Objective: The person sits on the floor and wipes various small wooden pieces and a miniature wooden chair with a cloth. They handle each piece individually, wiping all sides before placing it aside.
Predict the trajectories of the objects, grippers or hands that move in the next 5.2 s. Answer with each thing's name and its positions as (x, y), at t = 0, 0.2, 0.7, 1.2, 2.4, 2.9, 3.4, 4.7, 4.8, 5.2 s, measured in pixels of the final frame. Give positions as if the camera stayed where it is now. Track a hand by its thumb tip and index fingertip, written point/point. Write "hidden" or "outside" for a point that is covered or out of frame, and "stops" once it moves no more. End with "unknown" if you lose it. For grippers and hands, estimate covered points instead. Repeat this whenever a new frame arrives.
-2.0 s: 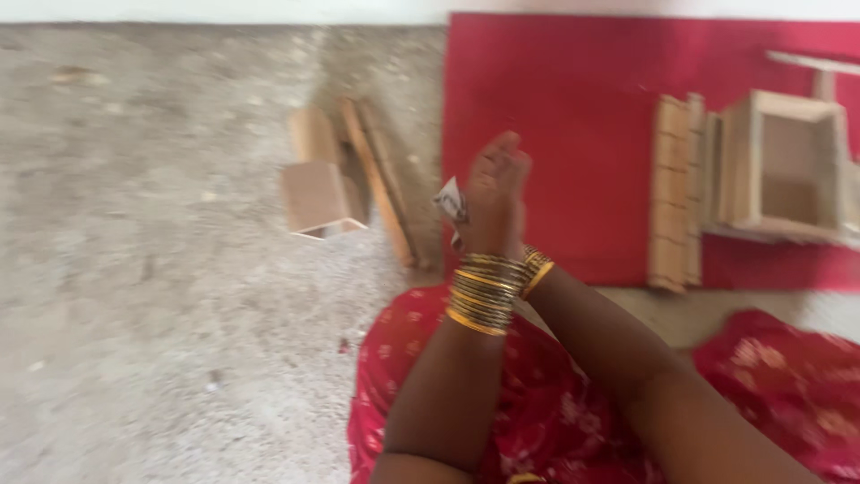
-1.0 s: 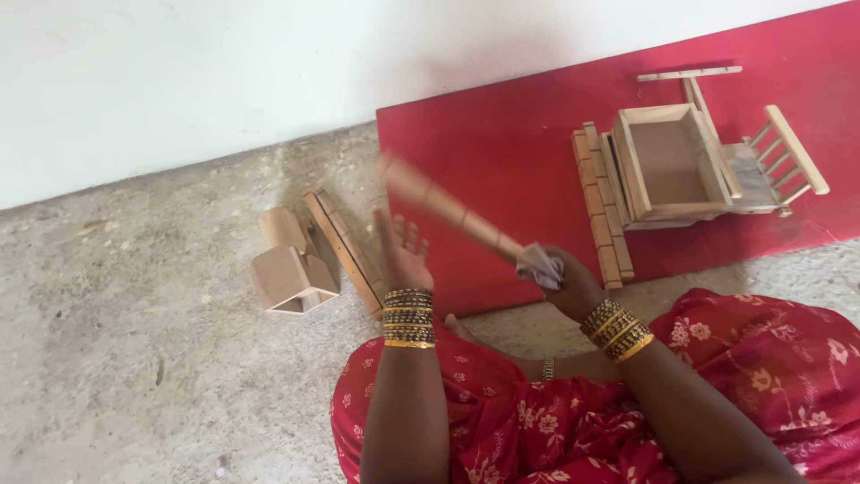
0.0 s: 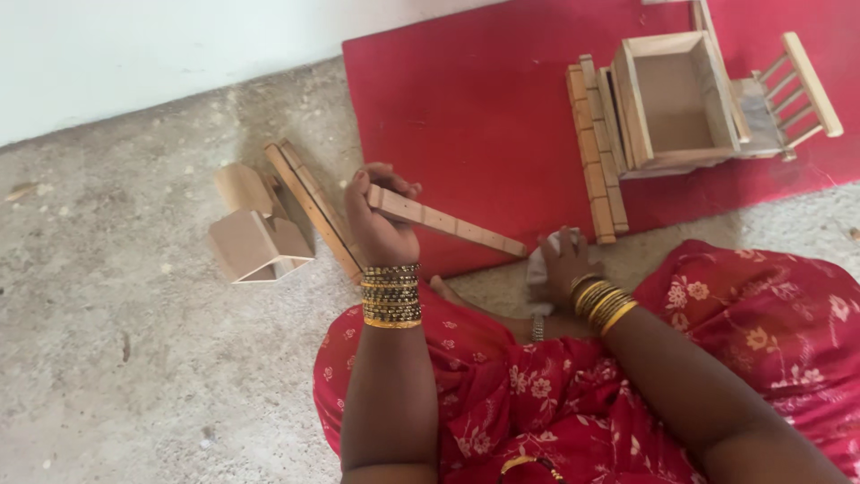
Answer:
light grey cloth: (544, 259) (535, 240) (421, 226) (465, 237) (501, 238) (436, 239) (425, 229) (571, 207) (591, 189) (569, 188)
light tan notched wooden stick: (450, 225) (448, 228) (479, 210) (448, 230) (423, 242) (342, 192) (323, 205) stops
orange-brown notched wooden stick: (590, 155) (590, 155) (590, 155) (590, 155) (590, 155) (590, 155) (590, 155) (575, 149) (571, 155) (547, 156)
left hand: (359, 177)/(384, 173) (358, 181)/(381, 173) (383, 195)/(406, 154) (385, 195)/(402, 186) (342, 182)/(375, 158) (472, 162)/(462, 145) (470, 159)/(470, 144) (426, 177)/(426, 166) stops
right hand: (531, 280)/(536, 235) (538, 237)/(535, 220) (418, 240)/(417, 205) (442, 253)/(454, 217) (471, 250)/(486, 236) (442, 200)/(433, 210) (435, 209)/(431, 206) (578, 189)/(592, 182) (585, 188)/(597, 172) (544, 201)/(561, 171)

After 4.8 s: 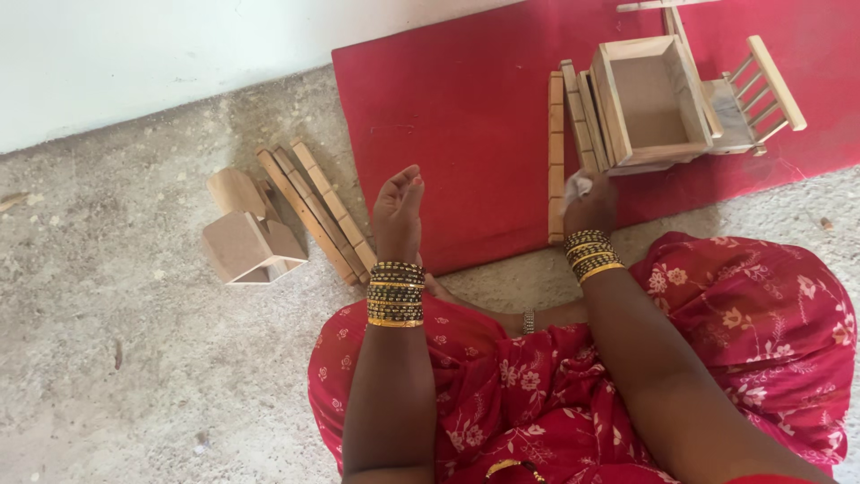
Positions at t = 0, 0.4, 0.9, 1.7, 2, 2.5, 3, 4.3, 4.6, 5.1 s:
light grey cloth: (576, 190) (556, 188) (503, 233) (540, 196) (485, 218) (455, 224) (429, 220) (422, 220) (393, 233) (597, 183)
orange-brown notched wooden stick: (556, 157) (533, 158) (430, 211) (435, 217) (418, 210) (433, 218) (450, 221) (355, 186) (312, 216) (312, 216)
left hand: (415, 180)/(415, 170) (416, 176)/(416, 165) (328, 174)/(339, 173) (348, 166)/(356, 169) (333, 177)/(359, 166) (369, 192)/(376, 160) (401, 207)/(419, 176) (455, 153)/(408, 135) (443, 157)/(406, 141) (431, 163)/(403, 147)
right hand: (571, 189)/(582, 173) (532, 202)/(548, 173) (499, 248)/(499, 224) (534, 204)/(539, 187) (473, 224)/(470, 200) (434, 230)/(439, 212) (412, 233)/(420, 210) (418, 221)/(419, 222) (390, 240)/(393, 230) (596, 197)/(612, 171)

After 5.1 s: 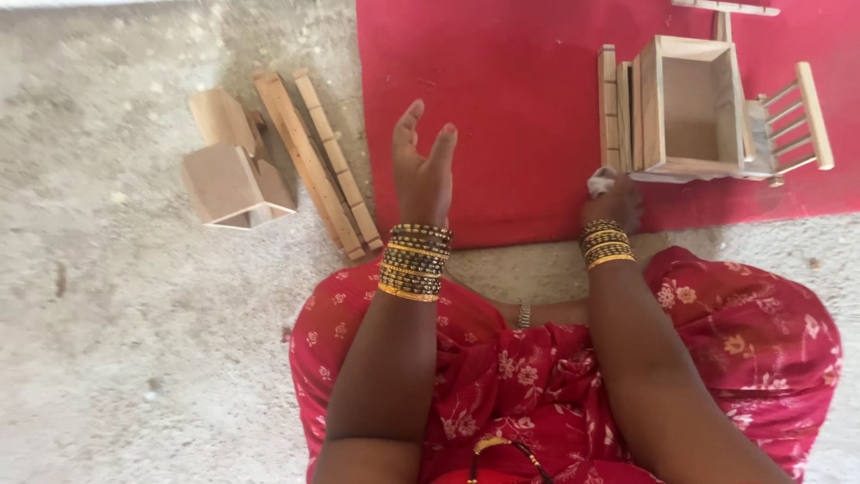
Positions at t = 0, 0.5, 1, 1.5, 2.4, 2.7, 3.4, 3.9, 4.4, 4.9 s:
light grey cloth: (601, 181) (544, 199) (465, 183) (523, 189) (504, 160) (429, 161) (458, 183) (495, 203) (480, 204) (465, 205)
pale notched wooden stick: (610, 128) (445, 152) (485, 188) (472, 188) (490, 191) (494, 190) (484, 189) (460, 183) (378, 136) (340, 164)
left hand: (448, 129)/(418, 105) (354, 117)/(359, 113) (397, 140)/(405, 112) (399, 153)/(395, 117) (409, 155)/(410, 119) (407, 160)/(410, 119) (399, 142)/(402, 120) (402, 127)/(406, 107) (462, 119)/(404, 95) (432, 125)/(410, 105)
right hand: (596, 195)/(618, 172) (538, 211)/(541, 197) (458, 195)/(454, 166) (486, 208)/(510, 157) (541, 165)/(533, 161) (453, 164)/(445, 161) (469, 203)/(474, 205) (482, 206)/(493, 201) (434, 201)/(437, 198) (451, 200)/(460, 195)

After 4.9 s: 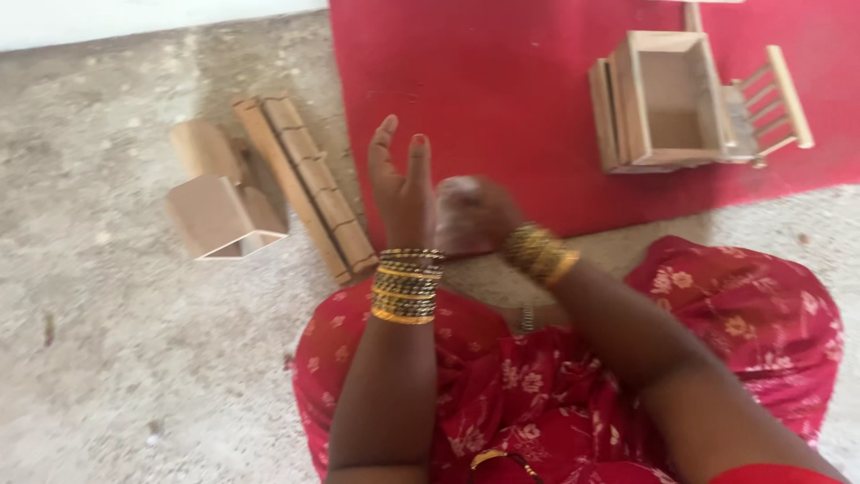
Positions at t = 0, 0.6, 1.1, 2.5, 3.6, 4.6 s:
light grey cloth: (457, 212) (589, 140) (594, 160) (456, 203) (487, 186) (514, 193)
shallow wooden tray: (675, 97) (657, 101) (544, 158) (491, 195) (464, 189) (480, 198)
left hand: (418, 136)/(394, 119) (407, 168)/(391, 151) (373, 163)/(379, 148) (400, 195)/(418, 231) (353, 194)/(389, 189) (369, 219)/(399, 193)
right hand: (442, 209)/(451, 203) (582, 147)/(609, 132) (586, 159)/(581, 146) (447, 238)/(462, 185) (476, 196)/(486, 166) (518, 178)/(479, 184)

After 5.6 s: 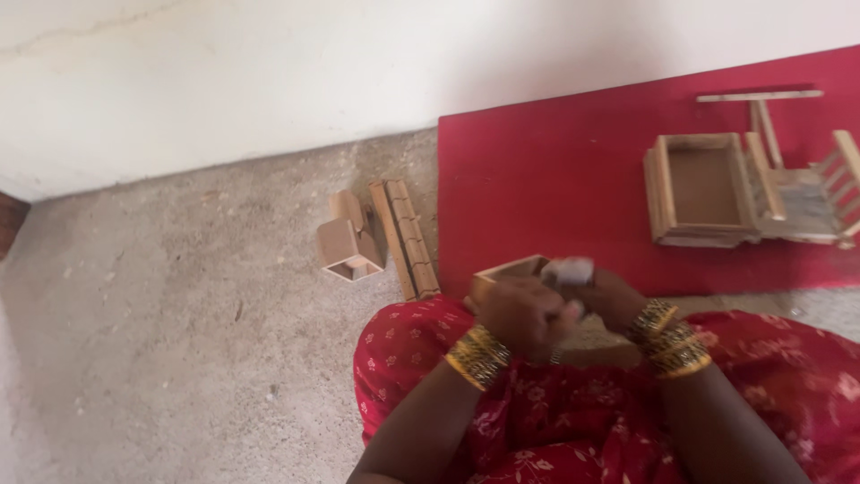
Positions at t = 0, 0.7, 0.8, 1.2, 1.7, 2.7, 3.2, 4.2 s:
light grey cloth: (568, 273) (622, 261) (622, 269) (621, 279) (622, 275) (713, 233) (651, 254) (563, 271)
shallow wooden tray: (513, 285) (459, 214) (425, 206) (404, 204) (412, 210) stops
shallow wooden tray: (705, 186) (705, 186) (705, 186) (705, 186) (705, 186) (670, 178) (570, 270) (578, 266)
left hand: (567, 307)/(555, 314) (505, 231)/(486, 250) (473, 210)/(457, 235) (459, 218)/(444, 230) (441, 251)/(434, 232) (506, 259)/(494, 246) (500, 233)/(501, 268) (529, 268)/(536, 296)
right hand: (564, 293)/(552, 285) (635, 250)/(625, 255) (631, 252)/(623, 260) (630, 264)/(623, 263) (630, 261)/(624, 264) (693, 216)/(700, 216) (652, 236)/(643, 241) (561, 269)/(590, 245)

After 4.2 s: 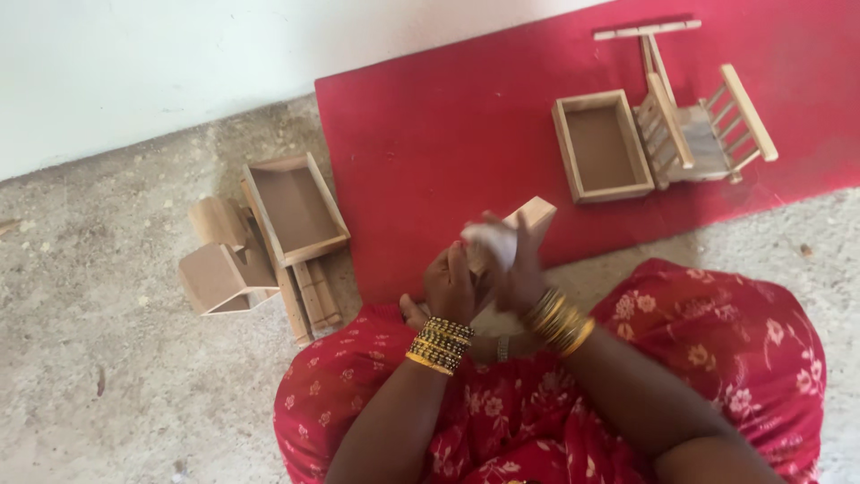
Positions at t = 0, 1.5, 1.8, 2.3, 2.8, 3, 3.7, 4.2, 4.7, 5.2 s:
light grey cloth: (490, 246) (526, 287) (513, 271) stops
shallow wooden tray: (508, 245) (473, 254) (380, 242) (222, 233) (198, 244) (195, 248) (192, 266) stops
left hand: (453, 245)/(465, 273) (453, 201)/(479, 227) (463, 191)/(449, 204) (367, 162)/(356, 176) (342, 183)/(328, 192) (341, 188)/(319, 196) (280, 205)/(206, 240) (260, 224)/(198, 251) (298, 221)/(230, 212) (323, 237)/(280, 244)
right hand: (488, 246)/(512, 213) (503, 303)/(508, 272) (515, 240)/(509, 251) (511, 240)/(508, 244) (518, 242)/(514, 246) (517, 243)/(513, 246) (509, 243)/(503, 252) (516, 245)/(513, 254) (510, 246)/(505, 252) (516, 250)/(511, 256)

